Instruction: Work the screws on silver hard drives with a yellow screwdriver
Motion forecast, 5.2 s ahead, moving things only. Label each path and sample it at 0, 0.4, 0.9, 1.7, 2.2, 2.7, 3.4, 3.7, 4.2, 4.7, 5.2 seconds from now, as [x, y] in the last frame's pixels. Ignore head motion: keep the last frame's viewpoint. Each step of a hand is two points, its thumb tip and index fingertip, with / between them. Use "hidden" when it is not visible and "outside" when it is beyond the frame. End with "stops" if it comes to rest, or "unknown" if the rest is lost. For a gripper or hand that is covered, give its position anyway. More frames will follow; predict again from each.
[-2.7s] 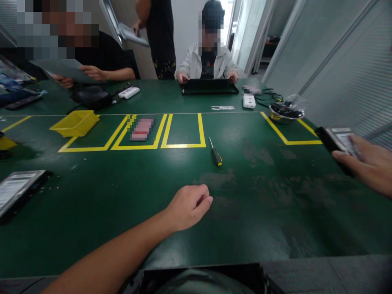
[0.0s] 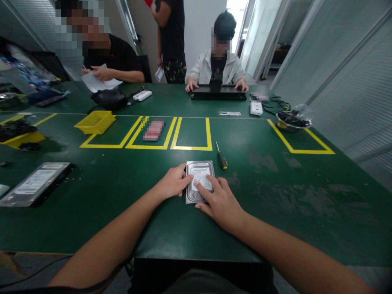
left hand: [194, 175]/[195, 168] [191, 171]/[189, 161] [193, 172]/[192, 161] [197, 174]/[192, 157] [196, 173]/[191, 157] unknown
right hand: [197, 205]/[197, 184] [196, 206]/[195, 185] [198, 207]/[195, 184] [210, 206]/[200, 185] [302, 160]/[303, 162] [299, 159]/[302, 162] [299, 158]/[302, 163] [298, 157]/[301, 161] [246, 160]/[245, 163] [201, 172]/[199, 175] [202, 174]/[199, 177]

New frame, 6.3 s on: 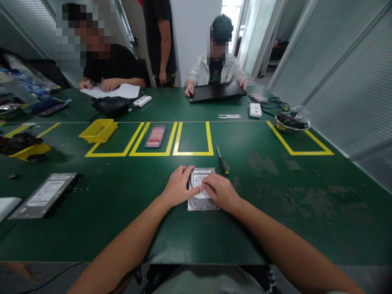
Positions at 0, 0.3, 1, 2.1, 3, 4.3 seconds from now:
left hand: [201, 187]/[195, 167] [202, 187]/[195, 167] [199, 181]/[198, 173] [199, 184]/[203, 182] [190, 167]/[190, 168] [188, 164]/[190, 168]
right hand: [205, 185]/[202, 187] [205, 185]/[203, 187] [207, 180]/[206, 182] [204, 180]/[203, 185] [220, 169]/[222, 163] [218, 173]/[212, 168]

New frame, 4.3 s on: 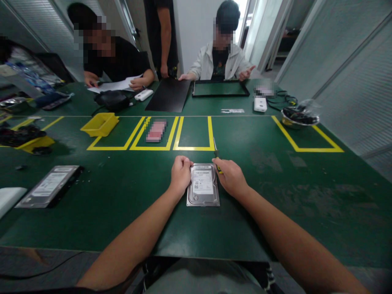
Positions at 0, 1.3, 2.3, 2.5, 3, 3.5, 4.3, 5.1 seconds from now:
yellow and black screwdriver: [217, 162] [210, 164] [210, 163] stops
right hand: [218, 168]/[211, 163] [210, 176]/[206, 170] stops

